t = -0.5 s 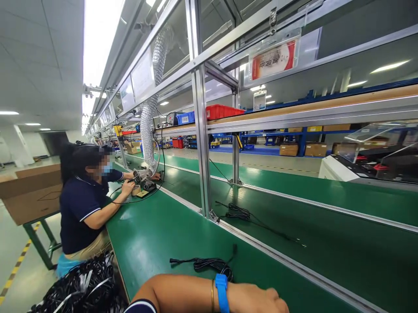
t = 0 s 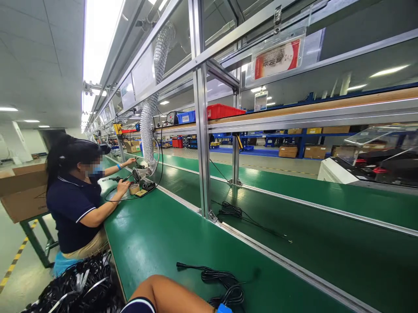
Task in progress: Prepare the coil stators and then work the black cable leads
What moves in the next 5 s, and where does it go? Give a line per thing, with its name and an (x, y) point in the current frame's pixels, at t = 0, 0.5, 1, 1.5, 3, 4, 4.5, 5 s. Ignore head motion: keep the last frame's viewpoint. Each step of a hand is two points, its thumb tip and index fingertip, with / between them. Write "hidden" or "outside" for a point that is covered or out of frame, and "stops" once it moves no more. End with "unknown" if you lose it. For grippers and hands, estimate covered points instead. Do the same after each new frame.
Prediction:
black coiled cable: (234, 289) outside outside outside outside outside outside outside

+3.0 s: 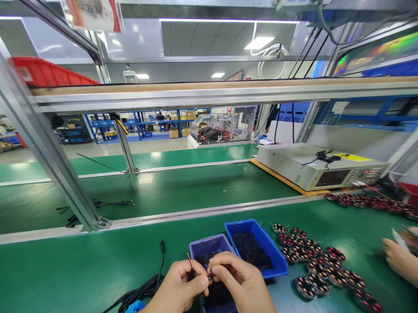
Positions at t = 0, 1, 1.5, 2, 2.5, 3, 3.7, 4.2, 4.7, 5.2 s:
left hand: (209, 273)/(205, 281) (215, 290)/(205, 275) (210, 289)/outside (208, 273)/(202, 282) (208, 274)/(204, 283) (210, 276)/(205, 284) (211, 283)/(209, 290) (209, 280)/(207, 288) (209, 271)/(202, 282) (213, 281)/(205, 291)
right hand: (212, 263)/(209, 268) (216, 279)/(214, 291) (211, 273)/(217, 289) (216, 259)/(210, 271) (216, 261)/(211, 273) (214, 260)/(211, 273) (214, 263)/(212, 283) (213, 264)/(210, 281) (221, 261)/(208, 250) (220, 267)/(205, 262)

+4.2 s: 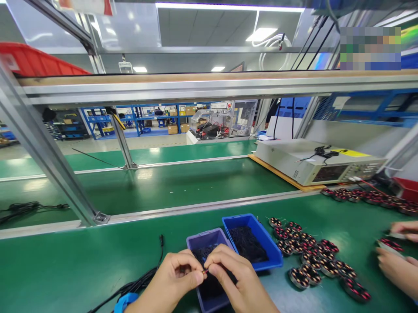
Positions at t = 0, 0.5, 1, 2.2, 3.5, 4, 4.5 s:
black coiled cable: (140, 283) (140, 285) (140, 284) (138, 285) (141, 285) (128, 265) (118, 248)
left hand: (206, 273)/(204, 279) (205, 264)/(198, 274) (209, 273)/(201, 283) (211, 274)/(202, 283) (202, 266)/(192, 259) unknown
right hand: (210, 257)/(207, 273) (218, 254)/(205, 243) (216, 260)/(202, 255) (213, 257)/(203, 256) (198, 263)/(197, 258) (233, 229)/(229, 239) (237, 246)/(230, 252)

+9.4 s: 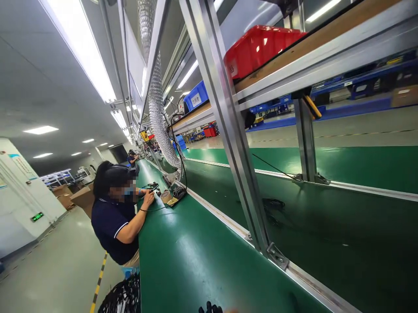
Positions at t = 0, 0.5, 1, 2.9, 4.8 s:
bundle of black cables: (213, 309) outside outside outside outside

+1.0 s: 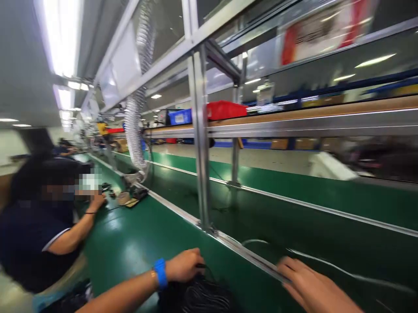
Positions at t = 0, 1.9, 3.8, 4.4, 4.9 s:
bundle of black cables: (195, 296) (226, 311) (224, 294) stops
white tie string: (297, 254) (274, 239) stops
left hand: (204, 273)/(205, 278) outside/(220, 268) unknown

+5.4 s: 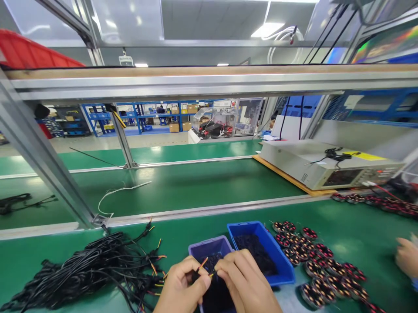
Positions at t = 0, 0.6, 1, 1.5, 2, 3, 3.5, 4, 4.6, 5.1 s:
black coiled cable: (200, 275) (200, 276) (200, 277) (200, 277) (201, 278) (217, 311) (205, 289) (204, 288) (205, 292) (206, 297)
left hand: (211, 269)/(207, 282) (212, 271)/(206, 287) (215, 278)/(209, 288) (215, 276)/(208, 289) (214, 275)/(208, 287) outside/(212, 303) (211, 268)/(208, 278) (211, 265)/(208, 280) (211, 271)/(204, 282) (213, 274)/(206, 285)
right hand: (224, 265)/(214, 272) (225, 263)/(219, 277) (216, 267)/(216, 288) (220, 263)/(220, 283) (218, 267)/(214, 285) (206, 272)/(214, 288) (233, 260)/(222, 266) (228, 269)/(219, 277) (222, 272)/(214, 265) (226, 271)/(221, 278)

